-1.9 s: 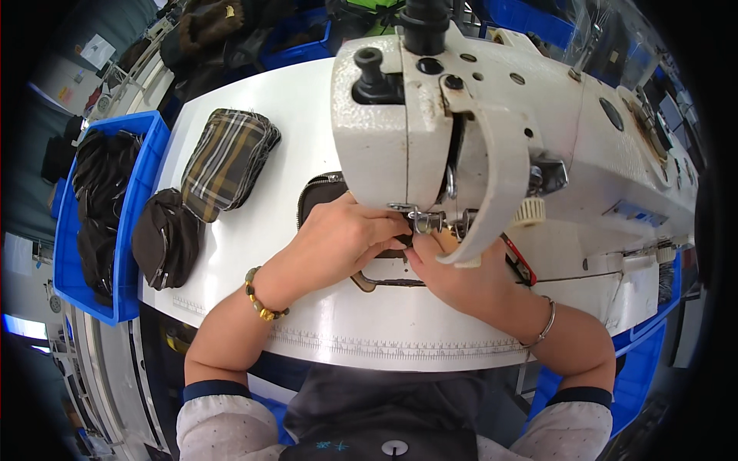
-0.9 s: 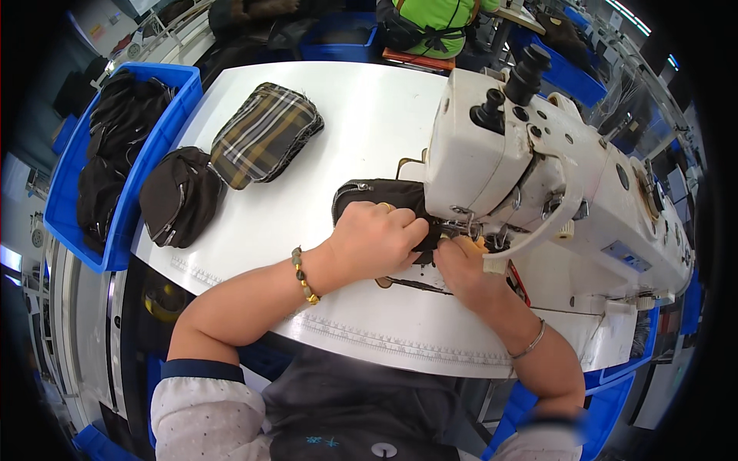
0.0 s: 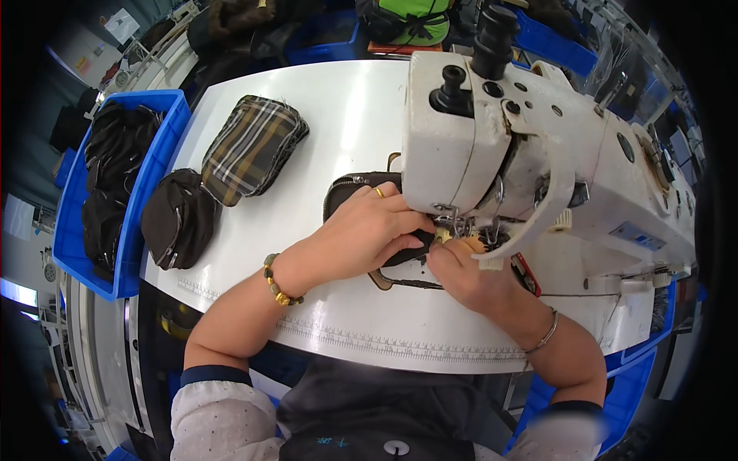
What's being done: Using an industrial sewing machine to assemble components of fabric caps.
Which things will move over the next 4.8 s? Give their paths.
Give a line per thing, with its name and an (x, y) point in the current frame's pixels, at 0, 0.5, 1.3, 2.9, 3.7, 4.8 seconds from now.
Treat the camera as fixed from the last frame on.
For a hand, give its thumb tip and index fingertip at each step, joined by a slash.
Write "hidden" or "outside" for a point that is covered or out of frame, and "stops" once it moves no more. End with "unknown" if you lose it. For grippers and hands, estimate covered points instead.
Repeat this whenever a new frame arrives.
dark fabric piece with zipper: (375, 216) (377, 216) (375, 212) (378, 267) (379, 245) (386, 240)
left hand: (417, 248)/(428, 232) (410, 255)/(418, 244) (411, 247)/(418, 235) (414, 230)/(413, 205) (386, 282)/(411, 270) (399, 290)/(415, 277)
right hand: (441, 256)/(446, 263) (437, 294)/(427, 264) (437, 272)/(431, 251) (438, 286)/(437, 283) (429, 312)/(421, 288) (427, 318)/(431, 312)

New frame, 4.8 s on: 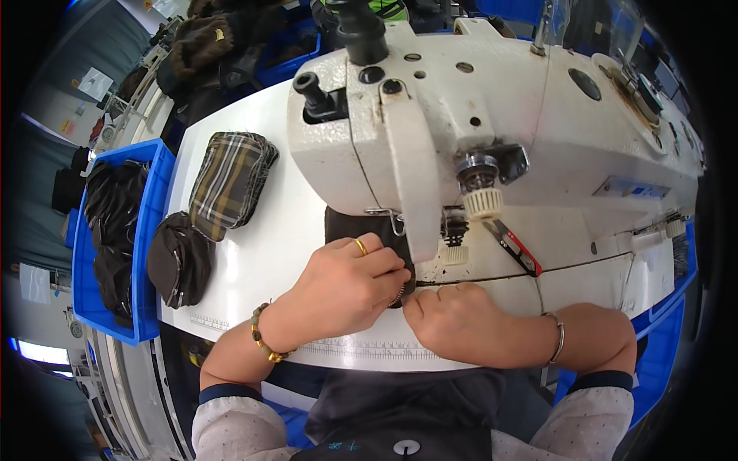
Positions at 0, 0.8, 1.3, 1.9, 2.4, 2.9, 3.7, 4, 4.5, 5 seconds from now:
dark fabric piece with zipper: (367, 245) (375, 240) (365, 256) (328, 226) (351, 234) (364, 250) (365, 225) (362, 219) (345, 214) (340, 225)
left hand: (387, 294)/(401, 278) (386, 270)/(394, 262) (381, 271)/(398, 259) (292, 192)/(294, 185) (356, 255)/(357, 232) (362, 259)/(373, 250) (393, 273)/(405, 256) (384, 265)/(402, 255) (394, 251)/(402, 233) (395, 265)/(403, 245)
right hand: (425, 316)/(428, 309) (426, 304)/(418, 282) (414, 303)/(411, 288) (370, 276)/(375, 271) (373, 272)/(379, 266) (399, 285)/(400, 279) (424, 289)/(405, 270) (427, 281)/(408, 262) (432, 263)/(417, 245) (431, 276)/(411, 251)

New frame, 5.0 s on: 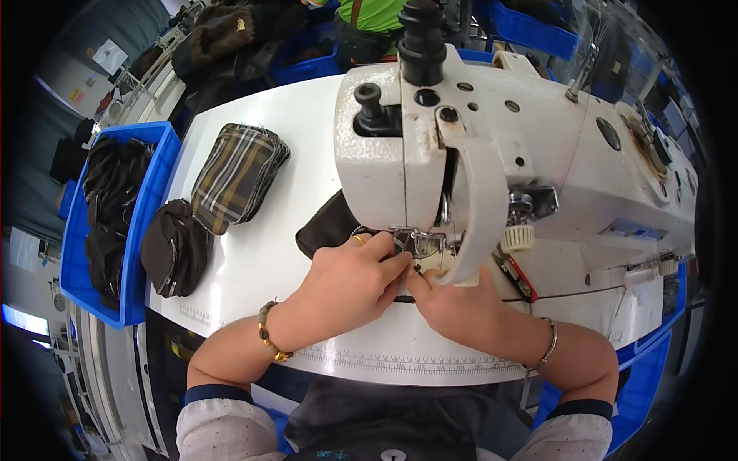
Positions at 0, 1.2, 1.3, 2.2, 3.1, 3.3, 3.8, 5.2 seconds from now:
dark fabric piece with zipper: (345, 233) (353, 244) (352, 245) (351, 250) (356, 252) (353, 240) (363, 248) (353, 227)
left hand: (395, 279)/(406, 260) (378, 289)/(396, 268) (378, 291)/(395, 272) (383, 298)/(392, 284) (391, 291)/(403, 276) (392, 274)/(402, 258) (367, 262)/(380, 236) (395, 264)/(395, 254)
right hand: (428, 292)/(411, 267) (424, 295)/(397, 268) (416, 298)/(397, 271) (423, 318)/(414, 297) (427, 313)/(424, 295) (430, 303)/(421, 280) (431, 295)/(413, 263) (433, 281)/(420, 260)

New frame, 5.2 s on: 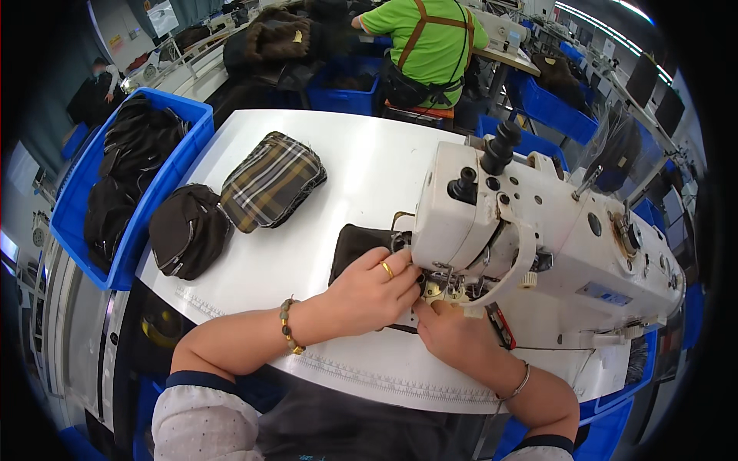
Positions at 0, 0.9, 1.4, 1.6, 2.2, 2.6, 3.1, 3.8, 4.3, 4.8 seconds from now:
dark fabric piece with zipper: (371, 258) (376, 268) (377, 260) (373, 264) (376, 269) (375, 266) (375, 268) (374, 302) (368, 306) (373, 310)
left hand: (404, 297)/(407, 288) (406, 301)/(409, 293) (406, 302)/(412, 286) (398, 308)/(400, 281) (398, 303)/(416, 295) (393, 304)/(406, 295) (392, 308)/(410, 302) (396, 303)/(409, 291) (403, 292)/(413, 285) (407, 297)/(411, 289)
right hand: (429, 319)/(421, 299) (430, 318)/(431, 310) (431, 319)/(428, 303) (428, 318)/(421, 292) (426, 330)/(413, 306) (426, 329)/(412, 303) (424, 335)/(413, 308) (428, 321)/(419, 297) (428, 325)/(411, 297) (430, 326)/(416, 293)

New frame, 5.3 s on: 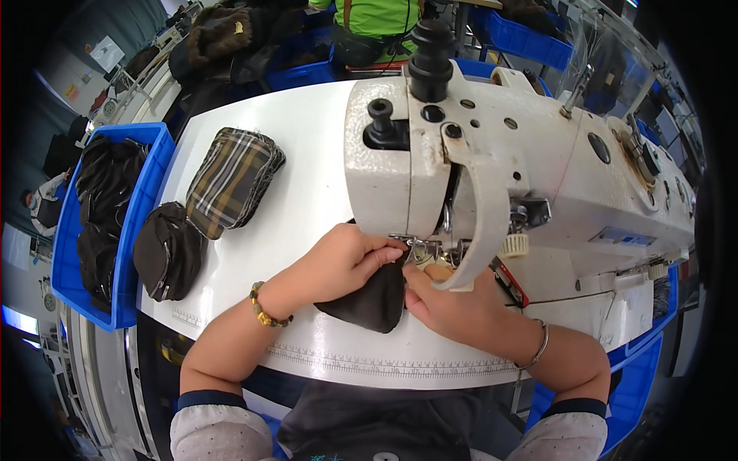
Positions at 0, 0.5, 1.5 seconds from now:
left hand: (397, 256)/(399, 251) (394, 263)/(385, 244) (384, 281)/(403, 263)
right hand: (418, 286)/(413, 276) (416, 302)/(408, 286) (416, 308)/(409, 285)

